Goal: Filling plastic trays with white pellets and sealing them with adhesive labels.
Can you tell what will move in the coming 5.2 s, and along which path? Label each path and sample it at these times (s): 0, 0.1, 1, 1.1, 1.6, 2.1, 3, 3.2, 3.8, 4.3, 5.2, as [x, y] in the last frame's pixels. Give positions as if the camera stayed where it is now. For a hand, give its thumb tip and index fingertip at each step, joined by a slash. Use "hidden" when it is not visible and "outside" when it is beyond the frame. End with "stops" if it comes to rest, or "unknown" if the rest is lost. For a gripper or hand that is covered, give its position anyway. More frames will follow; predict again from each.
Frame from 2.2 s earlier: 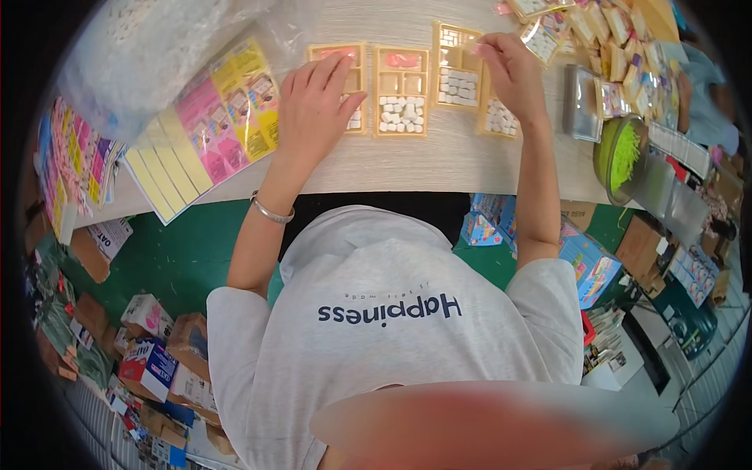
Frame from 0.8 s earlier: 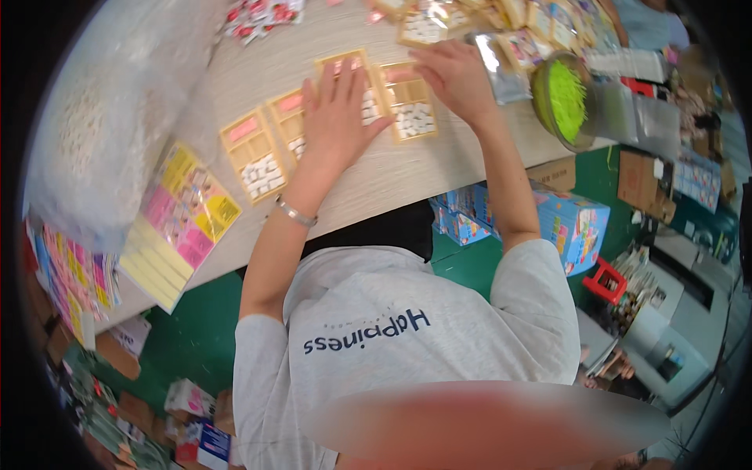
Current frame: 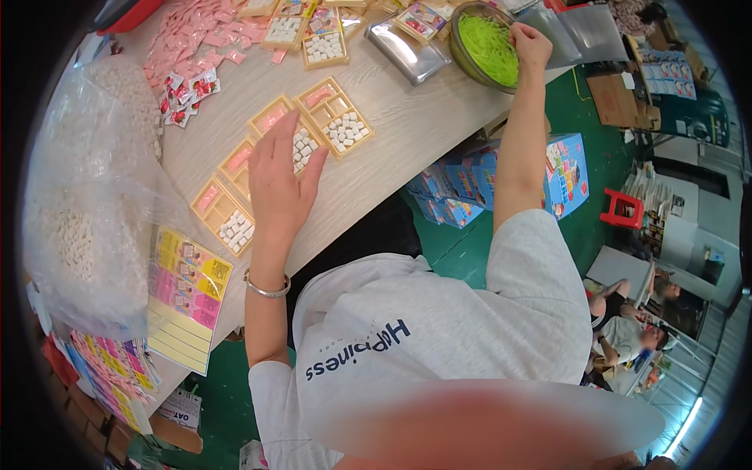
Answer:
strawberry print sachet: hidden hidden hidden hidden hidden hidden hidden hidden [227, 142] [240, 163] [240, 163]
strawberry print sachet: hidden hidden hidden hidden hidden hidden hidden hidden hidden [190, 191] [207, 189]
strawberry print sachet: hidden hidden hidden hidden hidden hidden hidden hidden hidden [205, 98] [276, 124]
left hand: [325, 149]/[294, 106] [329, 142]/[304, 102] [274, 116]/[271, 115] [275, 119]/[272, 117] [226, 184]/[223, 182] [263, 165]/[254, 152] [207, 209]/[204, 202] [244, 196]/[212, 184] [184, 124]/[182, 119] [203, 199]/[201, 188] [225, 190]/[209, 181]
right hand: [507, 26]/[508, 26] [507, 19]/[505, 16] [384, 43]/[379, 32] [454, 22]/[461, 14] [494, 39]/[497, 36] [429, 11]/[422, 14] [247, 161]/[238, 162] [225, 130]/[221, 126] [239, 128]/[244, 123] [211, 96]/[212, 91] [214, 102]/[217, 96]

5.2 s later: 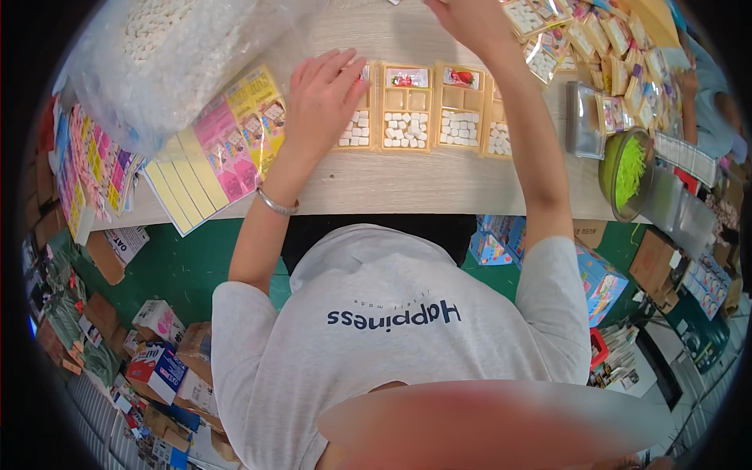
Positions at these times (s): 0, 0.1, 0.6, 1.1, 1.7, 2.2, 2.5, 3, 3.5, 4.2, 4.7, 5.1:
strawberry print sachet: hidden outside [510, 88] [505, 97] stops
clear plastic lid: hidden hidden hidden hidden [578, 108] [584, 119] [390, 143] [351, 100] stops
clear plastic lid: hidden hidden hidden hidden hidden hidden hidden hidden [580, 117] [593, 130] [420, 110] [423, 111]
left hand: [364, 88]/[355, 66] [379, 102]/[363, 62] [437, 125]/[424, 64] unknown
right hand: [424, 9]/[428, 6] outside [513, 85]/[516, 79] [512, 100]/[514, 95] [575, 121]/[572, 122] [579, 146]/[570, 145] [409, 138]/[406, 143] [494, 114]/[503, 114] [573, 122]/[571, 123] [587, 141]/[582, 142] [425, 123]/[439, 119] [462, 124]/[473, 121]

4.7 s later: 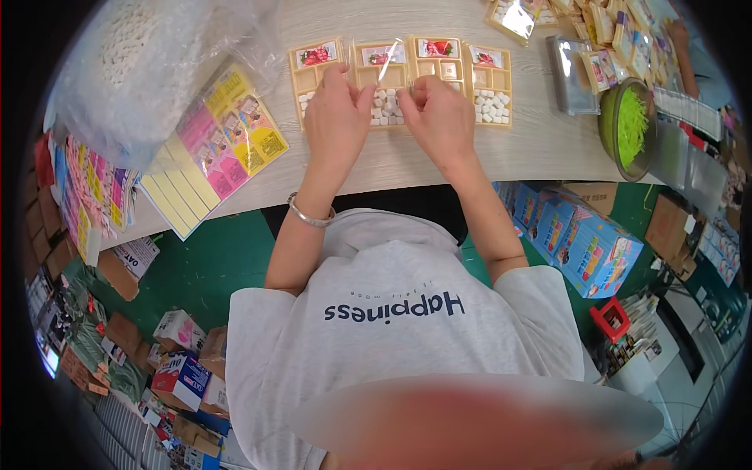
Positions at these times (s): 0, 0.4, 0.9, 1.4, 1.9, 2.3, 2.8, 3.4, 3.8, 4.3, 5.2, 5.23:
clear plastic lid: hidden hidden [565, 70] [577, 72] [440, 69] [438, 73] [434, 78] stops
clear plastic lid: hidden hidden hidden hidden hidden [567, 63] [566, 61] [568, 62] [504, 90] [492, 78] [489, 90] [489, 90]
left hand: [373, 90]/[349, 67] [405, 103]/[394, 59] [408, 107]/[393, 59] [455, 128]/[451, 76] [432, 82]/[408, 52] [473, 103]/[466, 53] [475, 104]/[470, 58] [493, 110]/[494, 73] [513, 116]/[501, 93] [495, 87]/[491, 52] [243, 181]/[204, 171] [239, 181]/[204, 171]
right hand: [402, 94]/[416, 88] [439, 88]/[451, 84] [565, 82]/[565, 82] [589, 94]/[587, 95] [459, 87]/[472, 83] [571, 81]/[578, 80] [571, 81]/[568, 83] [577, 82]/[578, 85] [542, 126]/[531, 128] [508, 94]/[517, 80] [213, 147]/[204, 134] [212, 142]/[206, 128]

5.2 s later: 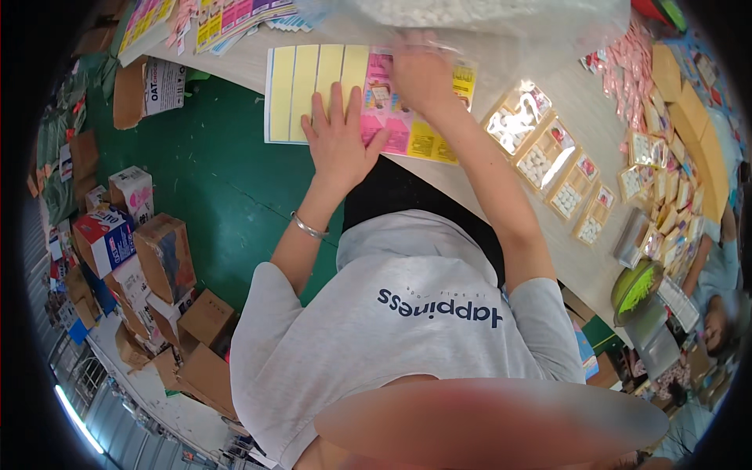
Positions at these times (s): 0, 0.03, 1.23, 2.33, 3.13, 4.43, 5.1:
pink adhesive label strip: [376, 103] [376, 103] [354, 121] [349, 130] [363, 123] [362, 128] [368, 124]
sheet of pink and yellow labels: [367, 101] [367, 101] [338, 122] [339, 131] [345, 126] [340, 129] [347, 125]
left hand: [379, 121]/[355, 81] [377, 119]/[354, 80] [340, 66]/[335, 62] [319, 76]/[317, 79] [343, 72]/[343, 72] [349, 77]/[345, 74] [349, 69]/[348, 72]
right hand: [383, 71]/[386, 52] [384, 66]/[390, 49] [361, 71]/[364, 67] [423, 84]/[419, 97] [363, 80]/[361, 68] [369, 87]/[369, 78] [375, 92]/[354, 80]

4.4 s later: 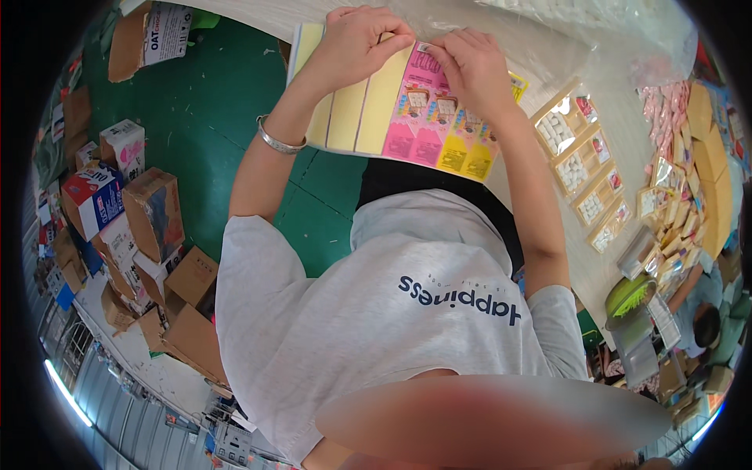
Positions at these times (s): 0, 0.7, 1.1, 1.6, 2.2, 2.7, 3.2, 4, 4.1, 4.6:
yellow plastic tray of white pellets: [566, 119] [566, 119] [566, 119] [566, 119] [566, 119] [566, 119] [566, 119] [566, 119] [566, 119] [615, 101]
pink adhesive label strip: [411, 101] [417, 96] [418, 92] [433, 90] [425, 40] [427, 39] [419, 38] [454, 235] [490, 276] [543, 313]
sheet of pink and yellow labels: [397, 100] [404, 97] [407, 92] [436, 98] [452, 98] [452, 102] [448, 104] [401, 65] [394, 42] [441, 58]
clear plastic lid: [566, 119] [566, 119] [566, 119] [566, 119] [566, 119] [566, 119] [566, 119] [566, 119] [566, 119] [615, 101]
left hand: [407, 42]/[401, 37] [404, 33]/[399, 34] [407, 31]/[400, 26] [414, 46]/[421, 48] [407, 56]/[413, 56] [405, 53]/[412, 52] [401, 56]/[411, 54] [402, 2]/outside outside [589, 124]/[608, 108]
right hand: [426, 57]/[428, 48] [431, 64]/[414, 46] [433, 54]/[427, 41] [421, 54]/[425, 47] [418, 63]/[417, 58] [416, 65]/[416, 59] [425, 51]/[414, 52] [511, 273]/[512, 266] [546, 314]/[552, 309] [578, 335]/[583, 334]

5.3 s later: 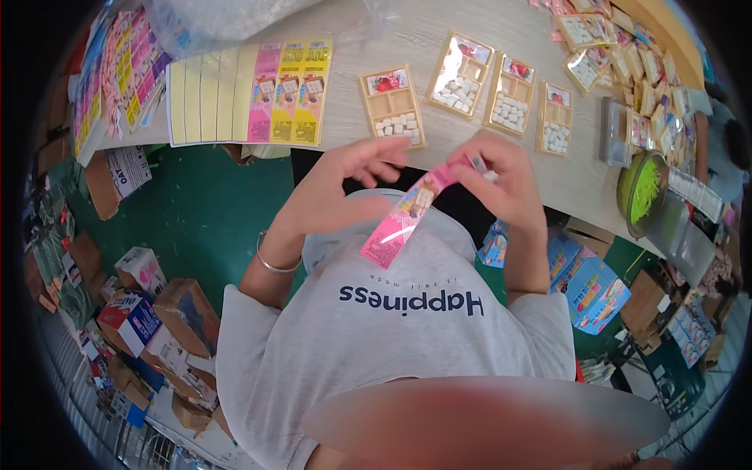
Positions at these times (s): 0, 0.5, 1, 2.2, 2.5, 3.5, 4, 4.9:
yellow plastic tray of white pellets: [392, 108] [392, 108] [386, 153] [428, 127] [416, 174] [424, 187] [421, 197] [495, 92]
pink adhesive label strip: [411, 206] [392, 109] [387, 148] [411, 136] [437, 171] [425, 180] [423, 197] [489, 99]
strawberry print sachet: [387, 82] [387, 82] [381, 127] [432, 113] hidden hidden hidden [494, 83]
clear plastic lid: [392, 108] [392, 108] [386, 153] [428, 127] hidden hidden hidden [495, 92]
left hand: [381, 157]/[401, 144] [374, 105]/[362, 108] [372, 147]/[353, 145] [365, 138]/[334, 104] [384, 167]/[366, 143] [384, 192]/[371, 192] [401, 216]/[400, 211] [463, 113]/[471, 75]
right hand: [458, 167]/[454, 163] [426, 96]/[432, 94] [414, 140]/[425, 136] [444, 151]/[445, 132] [432, 181]/[442, 165] [433, 201]/[446, 188] [432, 208]/[439, 199] [518, 105]/[523, 95]

